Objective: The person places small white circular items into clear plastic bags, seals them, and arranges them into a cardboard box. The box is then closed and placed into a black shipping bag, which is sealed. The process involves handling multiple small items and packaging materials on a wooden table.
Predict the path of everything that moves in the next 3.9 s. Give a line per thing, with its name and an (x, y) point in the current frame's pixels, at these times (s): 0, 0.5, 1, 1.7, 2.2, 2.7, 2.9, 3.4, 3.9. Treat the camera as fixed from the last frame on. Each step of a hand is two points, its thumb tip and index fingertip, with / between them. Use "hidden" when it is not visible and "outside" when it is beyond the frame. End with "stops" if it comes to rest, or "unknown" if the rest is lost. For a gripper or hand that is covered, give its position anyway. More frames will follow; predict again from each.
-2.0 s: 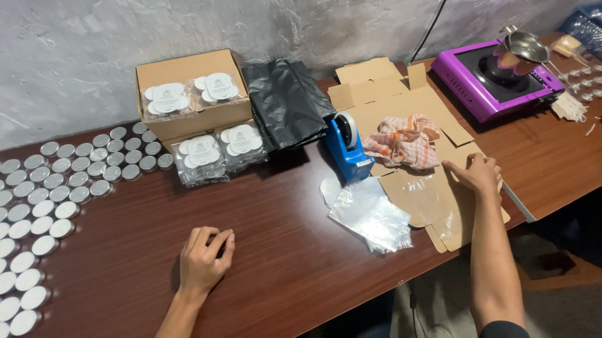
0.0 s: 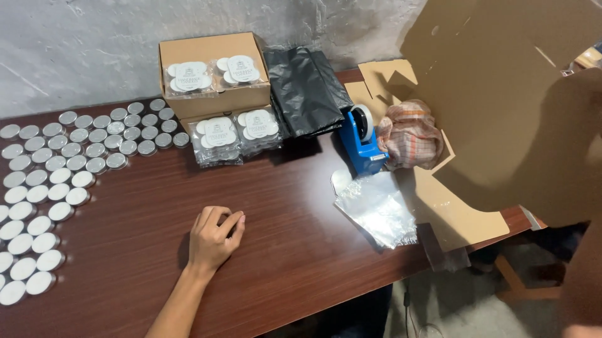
brown cardboard mailer box: hidden hidden (300, 145) (242, 250) (241, 254) (238, 256) (239, 254) (235, 232) (206, 161)
left hand: (241, 216)/(238, 217) (238, 213)/(233, 205) (167, 232)/(168, 202) (112, 300)/(112, 293) (99, 297)/(94, 286) (97, 297)/(76, 287) (95, 299)/(75, 291) (59, 320)/(68, 285) outside/(152, 294)

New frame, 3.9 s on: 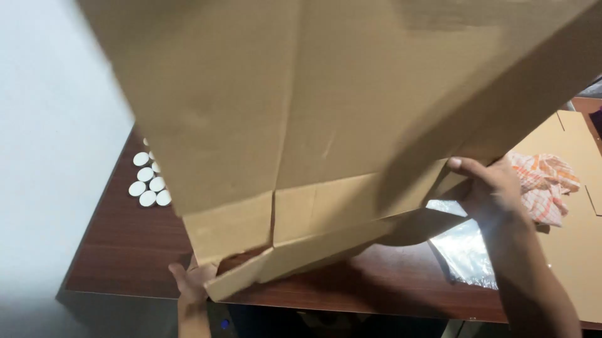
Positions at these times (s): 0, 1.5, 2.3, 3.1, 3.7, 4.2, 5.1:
brown cardboard mailer box: (320, 141) (299, 236) (309, 223) (313, 215) (314, 216) (316, 222) (318, 221)
left hand: (169, 268)/(231, 241) (180, 221)/(185, 213) (234, 244)/(225, 229) (292, 266)/(299, 251) (278, 208)/(279, 187) (310, 174)/(300, 145) (347, 161)/(343, 150)
right hand: (449, 166)/(449, 140) outside (360, 307)/(345, 282) (355, 269)/(385, 248) (354, 272)/(373, 266) (354, 280)/(377, 272) (353, 276)/(385, 255)

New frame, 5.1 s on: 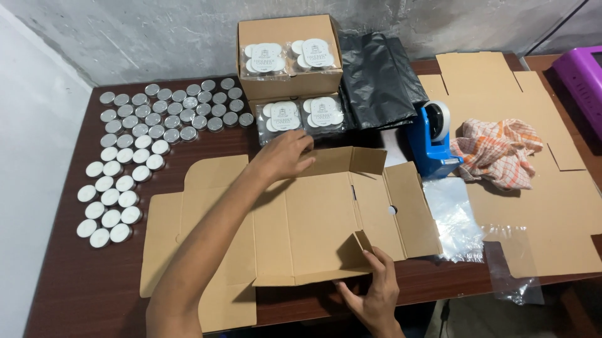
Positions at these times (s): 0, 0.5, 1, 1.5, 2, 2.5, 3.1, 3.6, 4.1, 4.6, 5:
brown cardboard mailer box: (293, 228) (294, 229) (296, 230) (294, 231) (298, 231) (288, 229) (282, 230) (278, 230) (283, 230) (292, 224) (289, 225)
left hand: (314, 160)/(309, 148) (332, 158)/(358, 153) (324, 161)/(356, 158) (326, 160)/(356, 155) (326, 157)/(353, 154) (340, 158)/(341, 146) (274, 177)/(275, 164) (267, 185)/(283, 177) (260, 182)/(251, 157) (257, 207)/(255, 195) (258, 210)/(256, 197)
right hand: (338, 279)/(366, 252) (337, 280)/(377, 249) (354, 278)/(379, 253) (357, 273)/(382, 250) (368, 268)/(389, 249) (364, 268)/(396, 254) (345, 283)/(353, 237) (353, 267)/(356, 246) (352, 275)/(370, 251) (395, 292)/(373, 231) (385, 271)/(364, 221)

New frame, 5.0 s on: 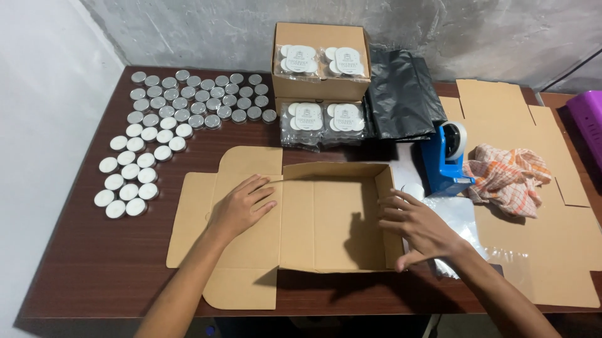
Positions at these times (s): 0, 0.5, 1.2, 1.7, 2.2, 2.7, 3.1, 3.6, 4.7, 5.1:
bagged pack of white tealights: (345, 118) (345, 118) (342, 120) (352, 216) (358, 240) (354, 238) stops
bagged pack of white tealights: (305, 117) (305, 117) (305, 117) (305, 117) (305, 117) (305, 117) (305, 117) (306, 117) (357, 205) (357, 200)
right hand: (395, 279)/(376, 229) (368, 156)/(370, 144) (347, 137)/(352, 107) (353, 217)/(346, 214) (366, 241)/(354, 247) (356, 132)/(349, 125) (323, 111)/(327, 106) (314, 115)/(326, 109) (345, 209)/(339, 208) (342, 206)/(346, 203)

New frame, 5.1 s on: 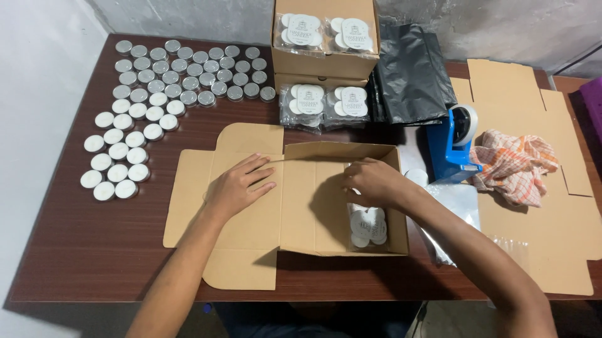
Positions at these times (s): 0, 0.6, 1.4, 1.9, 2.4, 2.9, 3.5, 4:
bagged pack of white tealights: (306, 100) (304, 99) (337, 158) (338, 227) (332, 228) stops
right hand: (346, 192)/(350, 189) (299, 109)/(326, 99) (345, 152)/(333, 143) (340, 220)/(314, 208) (332, 225)/(312, 222) (314, 217)/(306, 216) (338, 106)/(358, 91) (342, 101)/(355, 79)

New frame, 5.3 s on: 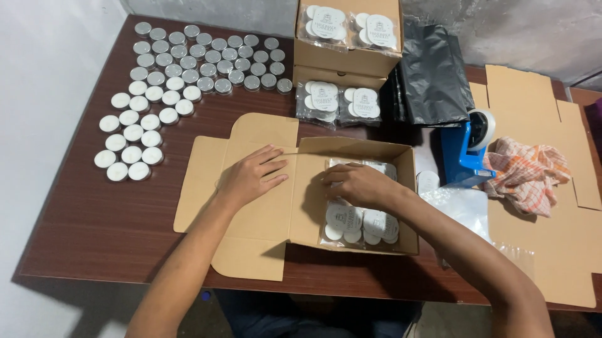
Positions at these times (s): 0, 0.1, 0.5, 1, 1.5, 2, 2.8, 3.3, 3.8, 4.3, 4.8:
bagged pack of white tealights: (361, 103) (361, 103) (361, 103) (356, 101) (358, 98) (358, 97) (343, 223) (340, 225) (345, 222) stops
right hand: (332, 192)/(330, 199) (333, 193)/(330, 200) (359, 103)/(369, 91) (349, 104)/(370, 86) (354, 106)/(379, 76) (358, 106)/(376, 75) (350, 230)/(329, 212) (330, 239)/(327, 236) (330, 190)/(328, 186) (349, 116)/(349, 107) (327, 97)/(341, 100)

